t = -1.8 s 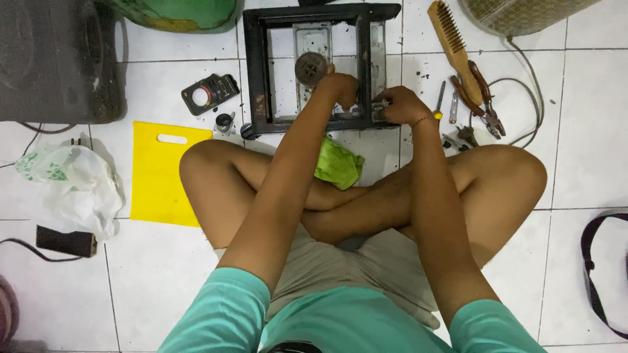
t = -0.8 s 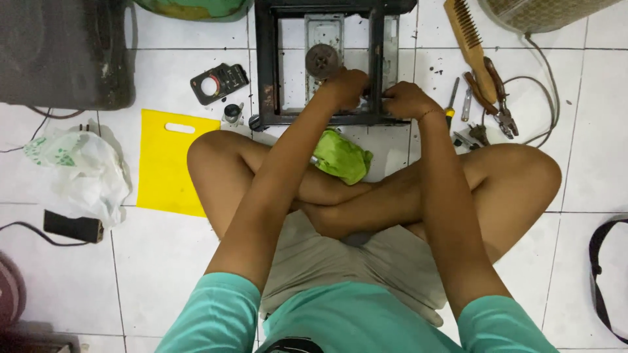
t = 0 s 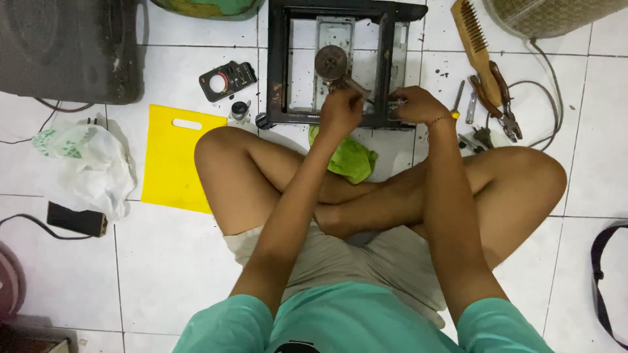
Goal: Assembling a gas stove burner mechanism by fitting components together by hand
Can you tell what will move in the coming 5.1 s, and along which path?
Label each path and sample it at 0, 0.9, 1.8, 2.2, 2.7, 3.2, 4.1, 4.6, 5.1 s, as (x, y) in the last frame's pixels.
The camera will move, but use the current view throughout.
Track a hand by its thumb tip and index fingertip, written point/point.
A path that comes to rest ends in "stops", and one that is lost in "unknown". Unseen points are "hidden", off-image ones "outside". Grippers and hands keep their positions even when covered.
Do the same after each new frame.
left hand: (359, 100)/(360, 100) (366, 89)/(359, 90) (370, 90)/(366, 95) (372, 94)/(368, 98) (368, 85)/(363, 88) (362, 113)/(366, 99) (358, 143)/(367, 95) stops
right hand: (393, 113)/(392, 98) (376, 80)/(396, 76) (393, 114)/(392, 99) (397, 115)/(393, 102) (395, 109)/(397, 98) (404, 99)/(405, 97) (402, 99)/(401, 98) (401, 92)/(398, 94) (395, 103)/(391, 95)

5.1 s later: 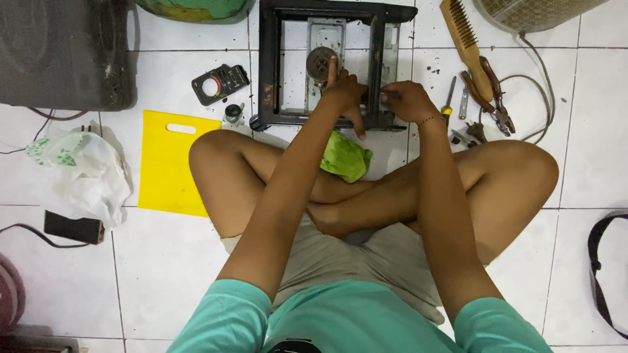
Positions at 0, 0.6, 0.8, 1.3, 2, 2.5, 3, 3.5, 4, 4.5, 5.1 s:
small metal gas valve assembly: (387, 99) (385, 104) (387, 104) (388, 107) (387, 108) (387, 108) (383, 114) (383, 109) (381, 112) (381, 120) (382, 118)
left hand: (357, 142)/(357, 99) (356, 138)/(357, 98) (356, 140)/(356, 101) (359, 138)/(355, 101) (355, 140)/(351, 105) (356, 139)/(351, 101) (346, 117)/(351, 102) (339, 100)/(347, 103) (343, 98)/(352, 101) (345, 139)/(339, 128) (347, 135)/(344, 124)
right hand: (389, 101)/(384, 94) (385, 123)/(381, 104) (393, 117)/(386, 112) (386, 112)/(382, 101) (385, 111)/(381, 101) (386, 110)/(383, 101) (383, 124)/(378, 105) (383, 114)/(377, 98) (375, 117)/(375, 98) (373, 125)/(376, 107) (382, 119)/(382, 107)

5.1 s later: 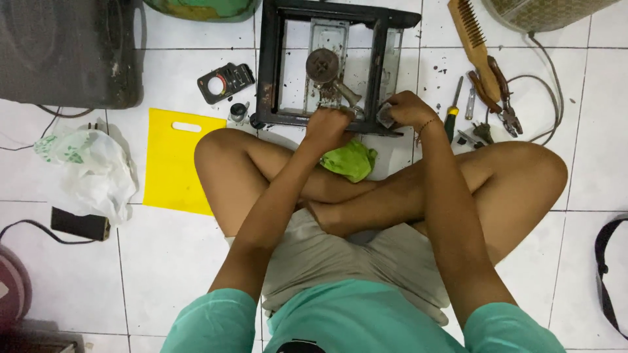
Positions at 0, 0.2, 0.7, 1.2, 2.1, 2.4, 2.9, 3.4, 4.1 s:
small metal gas valve assembly: (386, 116) (384, 115) (383, 112) (383, 112) (381, 113) (382, 101) (382, 100) (382, 102) (381, 107)
left hand: (350, 133)/(347, 122) (351, 132)/(346, 121) (352, 132)/(346, 122) (352, 132)/(347, 121) (353, 129)/(346, 118) (354, 123)/(347, 106) (353, 124)/(346, 108) (353, 128)/(347, 109) (351, 130)/(344, 119)
right hand: (385, 117)/(386, 104) (382, 117)/(388, 102) (379, 116)/(390, 100) (385, 111)/(390, 102) (381, 107)/(391, 109) (388, 95)/(393, 96) (384, 92)/(395, 88) (386, 95)/(397, 106) (377, 107)/(383, 97)

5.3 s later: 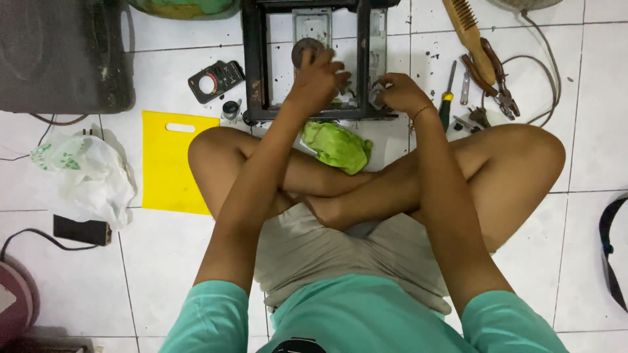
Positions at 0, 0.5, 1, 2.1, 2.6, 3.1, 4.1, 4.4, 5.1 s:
left hand: (339, 85)/(345, 76) (336, 96)/(338, 91) (333, 95)/(339, 92) (348, 95)/(348, 89) (350, 94)/(352, 81) stops
right hand: (381, 102)/(379, 86) (377, 98)/(379, 102) (378, 95)/(374, 94) (381, 92)/(375, 82) (375, 100)/(372, 92) (378, 92)/(376, 83) stops

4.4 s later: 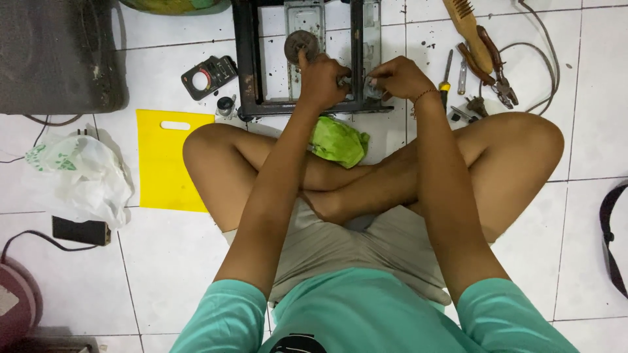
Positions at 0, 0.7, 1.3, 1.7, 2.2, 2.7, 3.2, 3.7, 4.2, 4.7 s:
left hand: (344, 88)/(347, 75) (345, 88)/(346, 75) (344, 88)/(346, 76) (344, 89)/(347, 75) (343, 89)/(348, 77) (343, 89)/(346, 76) (341, 90)/(345, 76) (345, 97)/(348, 104) (341, 107)/(347, 105) (342, 106)/(351, 104)
right hand: (374, 84)/(370, 80) (377, 83)/(370, 77) (377, 88)/(370, 80) (380, 94)/(370, 83) (378, 98)/(371, 86) (379, 94)/(372, 85) (379, 95)/(371, 84) (391, 92)/(375, 86) (385, 101)/(375, 90) (389, 92)/(378, 75)

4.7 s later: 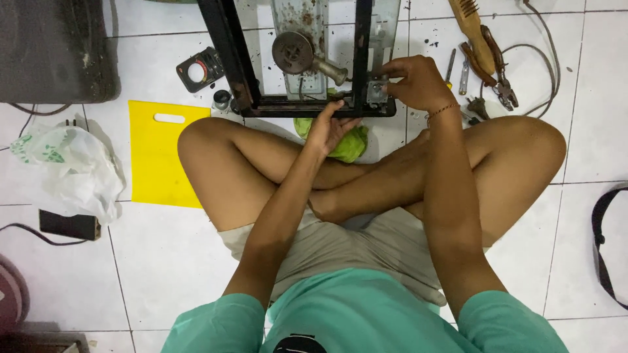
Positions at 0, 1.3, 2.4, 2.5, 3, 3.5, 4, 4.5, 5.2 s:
black portable gas stove frame with burner: (304, 45) (290, 54) (293, 49) (293, 49) (291, 49) (281, 51) (284, 50) (300, 46) (302, 43)
left hand: (340, 104)/(349, 102) (341, 104)/(349, 97) (340, 102)/(350, 96) (339, 102)/(349, 96) (338, 102)/(350, 98) (334, 102)/(347, 98) (336, 101)/(347, 97) (334, 99)/(343, 99) (332, 90)/(337, 91)
right hand: (389, 92)/(379, 74) (392, 84)/(381, 63) (387, 85)/(377, 65) (387, 84)/(377, 64) (383, 83)/(375, 64) (380, 96)/(382, 65) (377, 85)/(375, 66) (370, 91)/(366, 78) (363, 99)/(365, 79)

